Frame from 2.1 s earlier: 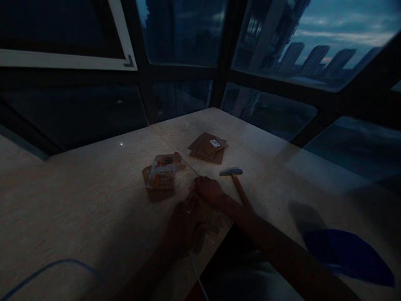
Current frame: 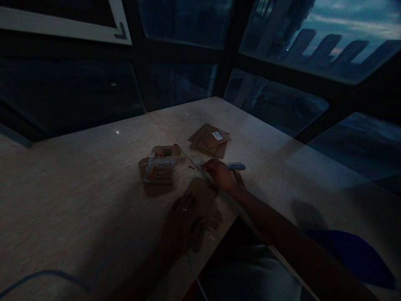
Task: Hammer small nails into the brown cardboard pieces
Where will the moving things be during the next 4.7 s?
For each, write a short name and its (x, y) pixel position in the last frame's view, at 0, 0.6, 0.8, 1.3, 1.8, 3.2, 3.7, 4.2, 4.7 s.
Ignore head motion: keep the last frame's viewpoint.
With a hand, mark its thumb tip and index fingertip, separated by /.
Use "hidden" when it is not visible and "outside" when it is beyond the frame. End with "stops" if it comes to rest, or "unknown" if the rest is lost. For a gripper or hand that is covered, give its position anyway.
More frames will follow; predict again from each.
torn brown cardboard strip: (202, 205) (202, 206) (201, 206) (200, 205) (200, 206) (206, 203) (223, 229) (221, 235) (224, 264)
left hand: (202, 217)/(199, 199) (202, 218)/(200, 199) (202, 217)/(199, 198) (202, 217)/(199, 199) (202, 217)/(199, 199) (205, 221)/(197, 195) (210, 270)/(223, 239) (230, 282)/(231, 264) (206, 247)/(214, 247)
right hand: (206, 169)/(200, 171) (204, 188)/(206, 187) (208, 188)/(204, 188) (211, 184)/(203, 187) (212, 183)/(205, 186) (218, 185)/(216, 185) (255, 218)/(251, 225) (252, 224)/(249, 228) (243, 233)/(243, 207)

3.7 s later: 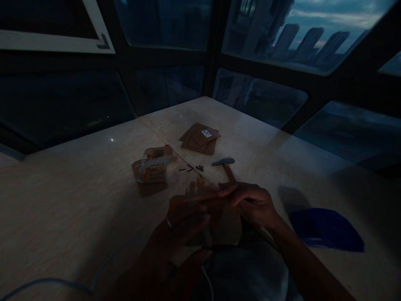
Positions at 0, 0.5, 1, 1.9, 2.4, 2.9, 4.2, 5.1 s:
torn brown cardboard strip: (207, 213) (207, 219) (205, 239) (301, 270) (343, 275) (324, 244) (347, 236) (351, 246)
left hand: (196, 249)/(204, 220) (212, 255)/(215, 241) (190, 228)/(198, 228) (303, 233)/(286, 232) (349, 230)/(331, 233) (325, 234)/(315, 214) (269, 206)/(253, 193) (198, 176)/(198, 177)
right hand: (233, 200)/(230, 207) (230, 205)/(229, 209) (223, 214)/(225, 193) (342, 246)/(317, 226) (396, 246)/(367, 234) (350, 219)/(340, 209) (361, 268)/(360, 243) (240, 198)/(238, 194)

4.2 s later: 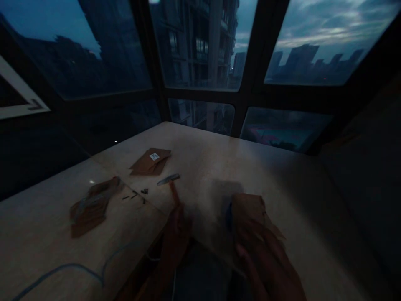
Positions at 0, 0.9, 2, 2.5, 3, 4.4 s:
wooden-handled hammer: (174, 192) (175, 196) (304, 239) (306, 243) (307, 246) (298, 219)
torn brown cardboard strip: (251, 224) (253, 235) stops
small dark nail: hidden (136, 200) (219, 199) (258, 198) stops
left hand: (191, 215)/(185, 205) (142, 203)/(146, 202) (216, 198)/(219, 197) (256, 196)/(261, 196) (255, 198)/(261, 199) (255, 202)/(258, 189)
right hand: (242, 254)/(233, 230) (182, 214)/(183, 210) (293, 289)/(279, 269) unknown

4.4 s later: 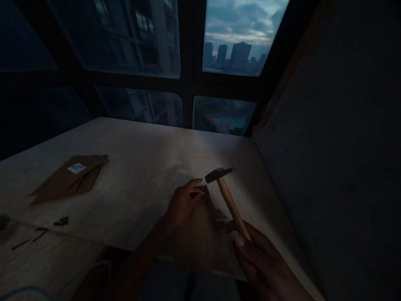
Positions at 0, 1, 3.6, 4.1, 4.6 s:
small dark nail: hidden hidden (53, 228) (74, 214) (120, 207)
left hand: (202, 193)/(203, 180) (202, 197)/(206, 186) (53, 229)/(60, 230) (61, 216)/(75, 214) (112, 202)/(128, 208)
right hand: (234, 231)/(223, 228) (226, 234)/(224, 237) unknown

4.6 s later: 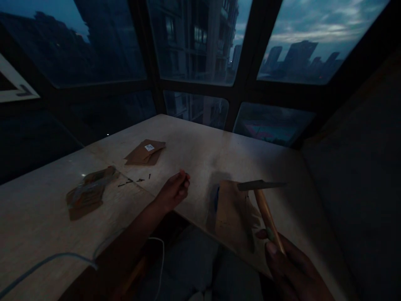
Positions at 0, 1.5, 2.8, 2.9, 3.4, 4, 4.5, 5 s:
wooden-handled hammer: hidden (274, 203) (272, 199) (272, 199) (265, 198) stops
small dark nail: (186, 176) (240, 186) stops
left hand: (185, 169)/(188, 179) (238, 186)/(242, 179) (238, 190)/(244, 184) (238, 190)/(243, 183) (238, 189)/(242, 187) (236, 190)/(241, 187) (235, 190)/(242, 185) (239, 190)/(241, 191)

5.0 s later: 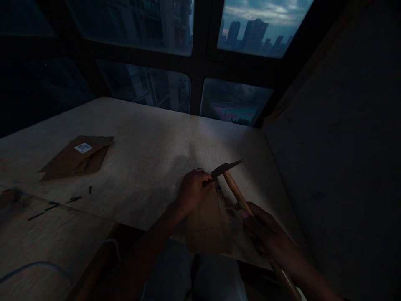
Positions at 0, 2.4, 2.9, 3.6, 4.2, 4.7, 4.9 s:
wooden-handled hammer: (237, 193) (248, 226) (261, 228) (248, 213) (247, 212) (237, 192) (222, 198)
small dark nail: hidden (100, 190) (190, 175) (206, 179) (206, 181) (206, 181) (203, 183)
left hand: (210, 183)/(212, 184) (98, 195)/(100, 189) (197, 183)/(191, 180) (204, 179)/(206, 180) (203, 180)/(207, 182) (203, 181)/(207, 184) (201, 181)/(204, 187)
right hand: (240, 208)/(231, 209) (251, 271)/(240, 246) (263, 262)/(248, 247) (246, 236)/(241, 232) (245, 234)/(239, 230) (238, 216)/(227, 207) (226, 216)/(215, 210)

